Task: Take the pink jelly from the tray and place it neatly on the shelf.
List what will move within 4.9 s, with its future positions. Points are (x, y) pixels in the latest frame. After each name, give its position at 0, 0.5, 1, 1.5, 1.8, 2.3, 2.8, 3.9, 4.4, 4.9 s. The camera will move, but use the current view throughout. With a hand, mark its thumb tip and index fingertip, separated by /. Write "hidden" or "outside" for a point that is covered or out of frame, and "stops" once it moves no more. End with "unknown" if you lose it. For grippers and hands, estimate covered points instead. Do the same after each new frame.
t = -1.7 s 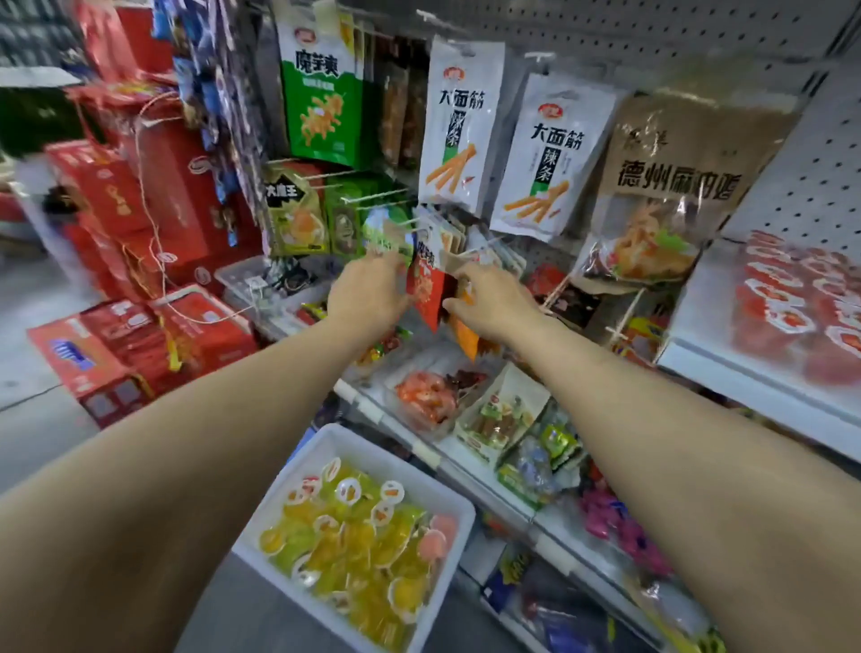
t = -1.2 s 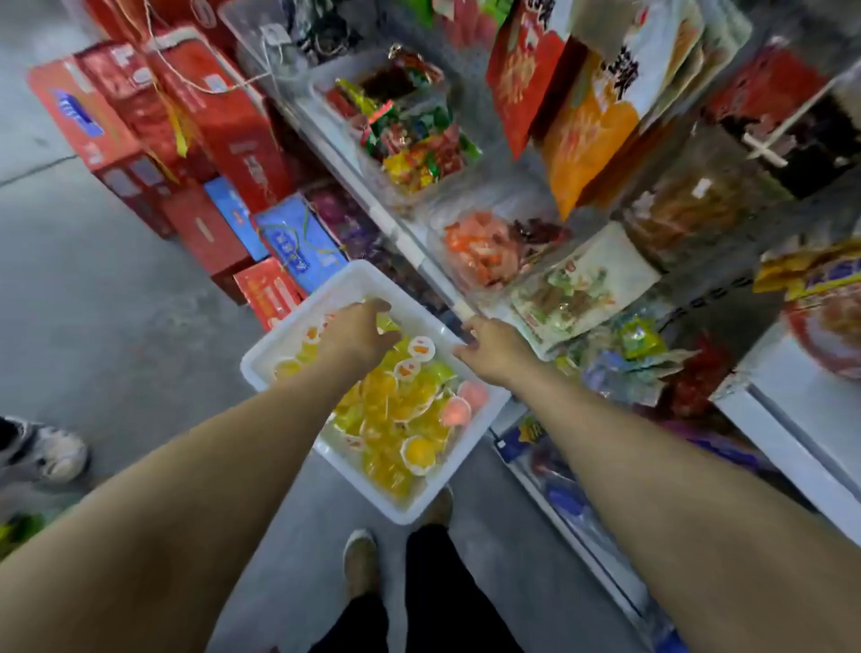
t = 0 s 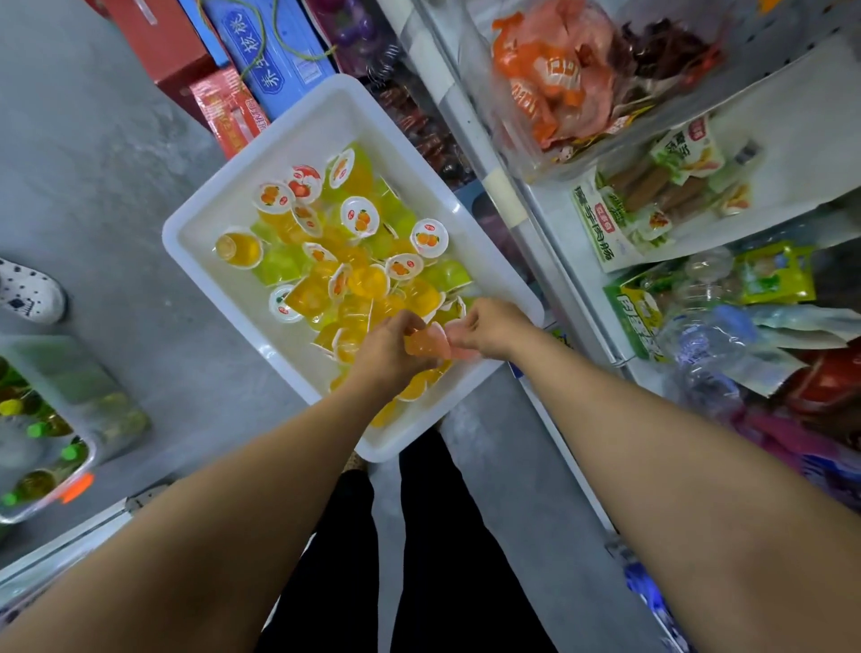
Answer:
pink jelly cup: (428, 345) (383, 347) (374, 369) hidden hidden hidden hidden hidden hidden hidden
pink jelly cup: (461, 337) (448, 344) (512, 343) hidden hidden hidden hidden hidden hidden hidden
left hand: (443, 363)/(423, 330) (387, 345)/(374, 314) (387, 374)/(363, 347) unknown
right hand: (444, 334)/(470, 341) (425, 342)/(448, 335) (515, 319)/(500, 312) unknown

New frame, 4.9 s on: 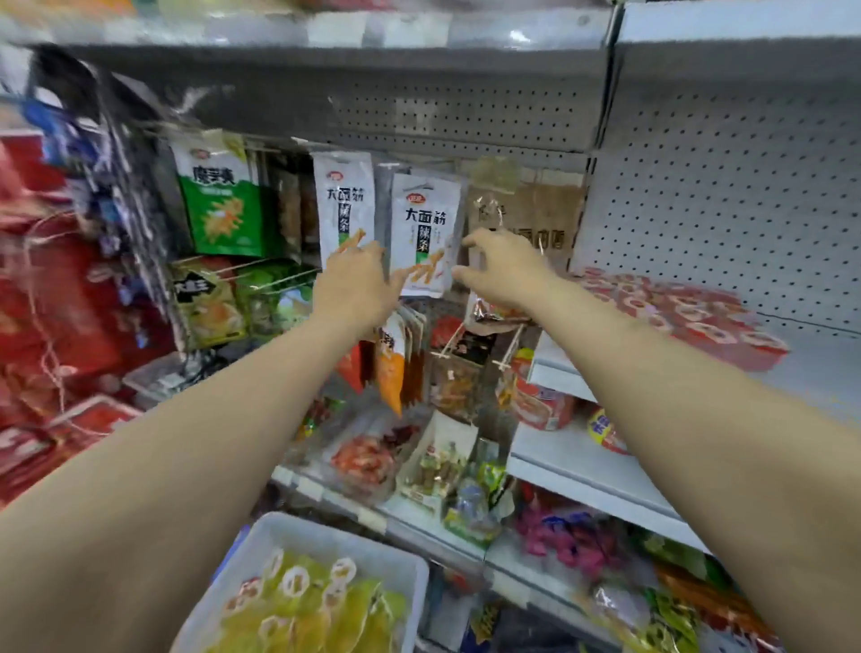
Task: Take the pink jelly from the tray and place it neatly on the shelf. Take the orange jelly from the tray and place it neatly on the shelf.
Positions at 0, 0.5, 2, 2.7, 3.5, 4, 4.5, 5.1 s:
pink jelly cup: (246, 584) (246, 584) (246, 588) (252, 558) (336, 426) (595, 266) (748, 344) (718, 367)
orange jelly cup: (230, 602) (230, 602) (225, 606) (239, 593) (298, 479) (526, 348) (683, 337) (695, 322)
left hand: (404, 267)/(382, 246) (242, 371)/(223, 360) (224, 601)/(210, 618) (231, 594)/(231, 608) (303, 467)/(304, 468) (528, 337)/(530, 337) (693, 324)/(679, 323) (710, 310)/(670, 314)
right hand: (450, 266)/(466, 239) (287, 372)/(305, 351) (243, 586)/(248, 580) (256, 552)/(263, 551) (341, 407)/(343, 403) (598, 239)/(605, 253) (730, 339)/(753, 327) (701, 350)/(727, 344)

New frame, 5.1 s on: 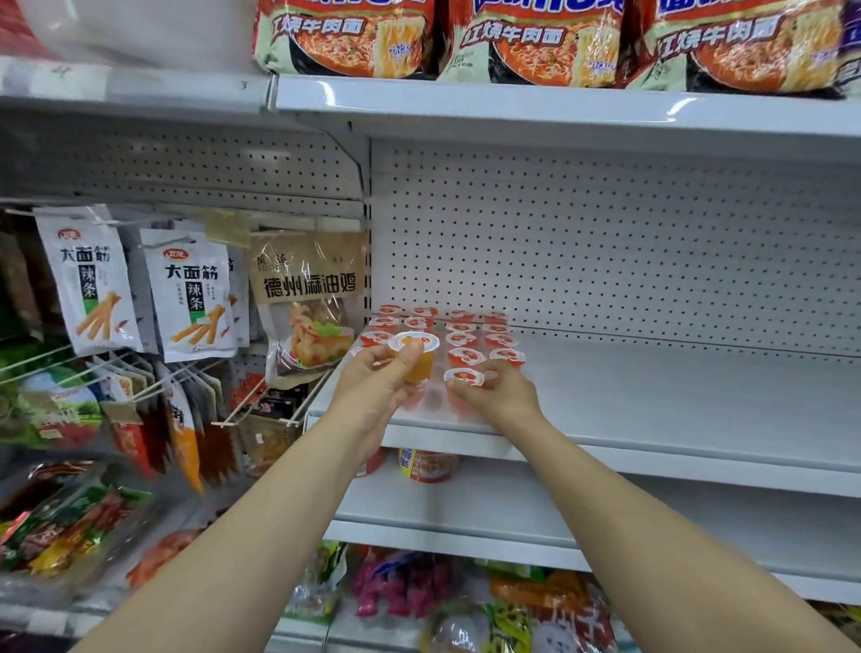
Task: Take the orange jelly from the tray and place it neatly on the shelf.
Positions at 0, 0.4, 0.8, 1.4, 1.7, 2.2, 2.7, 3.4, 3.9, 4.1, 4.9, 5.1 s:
orange jelly cup: (414, 357) (464, 354) (510, 364) (511, 392) stops
left hand: (420, 345)/(407, 350) (461, 325)/(460, 344) (484, 381)/(482, 369) (489, 388)/(481, 376) (479, 372)/(469, 349) (245, 331)/(225, 305) (29, 457)/outside outside outside outside outside outside
right hand: (449, 376)/(479, 364) (469, 334)/(465, 334) (498, 355)/(514, 357) (503, 386)/(514, 375) (503, 357)/(520, 338) (295, 325)/(303, 294) (92, 442)/(115, 401) outside outside outside outside outside

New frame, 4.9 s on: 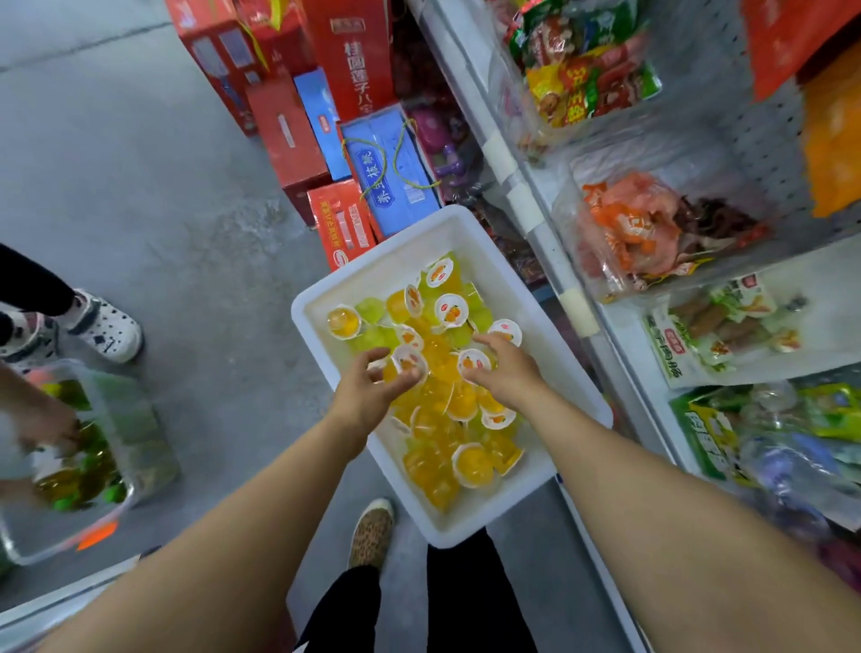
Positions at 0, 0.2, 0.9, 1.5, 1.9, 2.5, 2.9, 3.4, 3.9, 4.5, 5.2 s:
orange jelly cup: (472, 364) (472, 370) (525, 346) hidden hidden hidden hidden hidden hidden hidden hidden
orange jelly cup: (408, 365) (410, 371) (444, 329) hidden hidden hidden hidden hidden hidden hidden hidden
left hand: (424, 369)/(393, 352) (428, 376)/(410, 361) (473, 337)/(449, 320) unknown
right hand: (463, 367)/(473, 336) (461, 387)/(465, 351) (513, 344)/(511, 311) unknown

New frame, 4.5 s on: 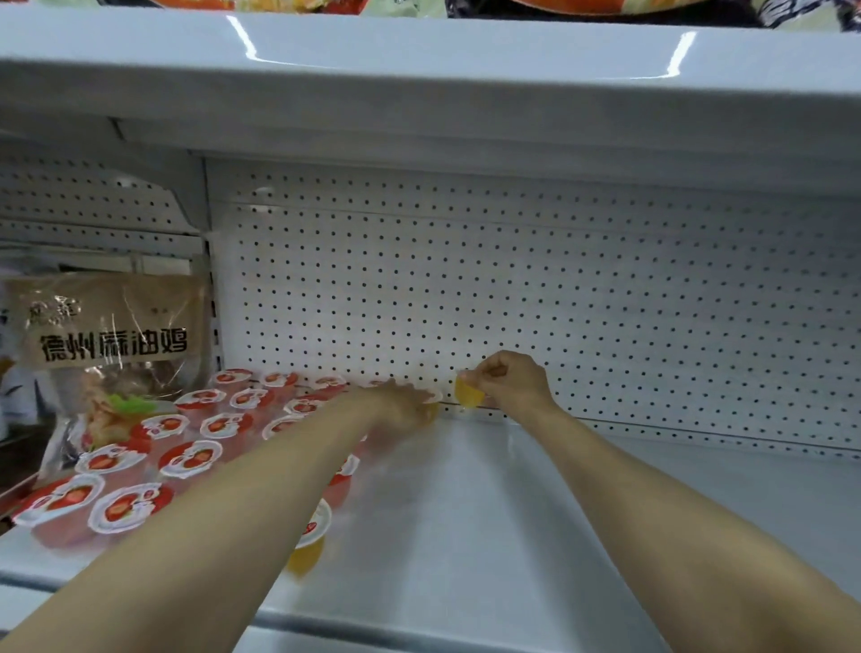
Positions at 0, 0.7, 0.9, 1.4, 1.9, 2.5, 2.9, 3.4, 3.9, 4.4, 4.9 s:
orange jelly cup: (470, 389) (471, 408) stops
left hand: (430, 409)/(426, 389) (434, 407)/(427, 383) (403, 376)/(393, 333) (94, 363)/(71, 330) outside outside outside outside outside outside outside
right hand: (456, 375)/(474, 377) (459, 393)/(480, 387) (447, 366)/(464, 344) (172, 362)/(205, 323) outside outside outside outside outside outside outside

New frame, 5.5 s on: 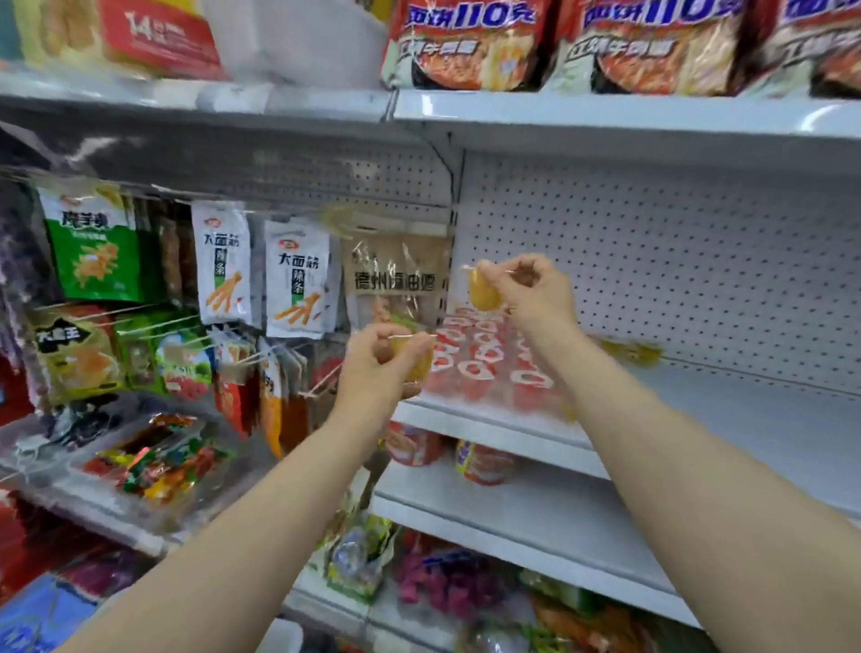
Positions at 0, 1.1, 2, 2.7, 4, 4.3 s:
orange jelly cup: (484, 287) (620, 357) (640, 355) (630, 357) hidden hidden
orange jelly cup: (413, 355) (595, 324) (676, 331) (666, 363) hidden hidden
left hand: (424, 335)/(412, 338) (604, 336)/(590, 311) (667, 341)/(652, 318) (625, 366)/(635, 346) (332, 340)/(311, 309) (226, 413)/(206, 391)
right hand: (481, 262)/(500, 271) (614, 352)/(624, 350) (681, 320)/(686, 319) (665, 362)/(669, 349) (363, 335)/(374, 315) (253, 406)/(273, 383)

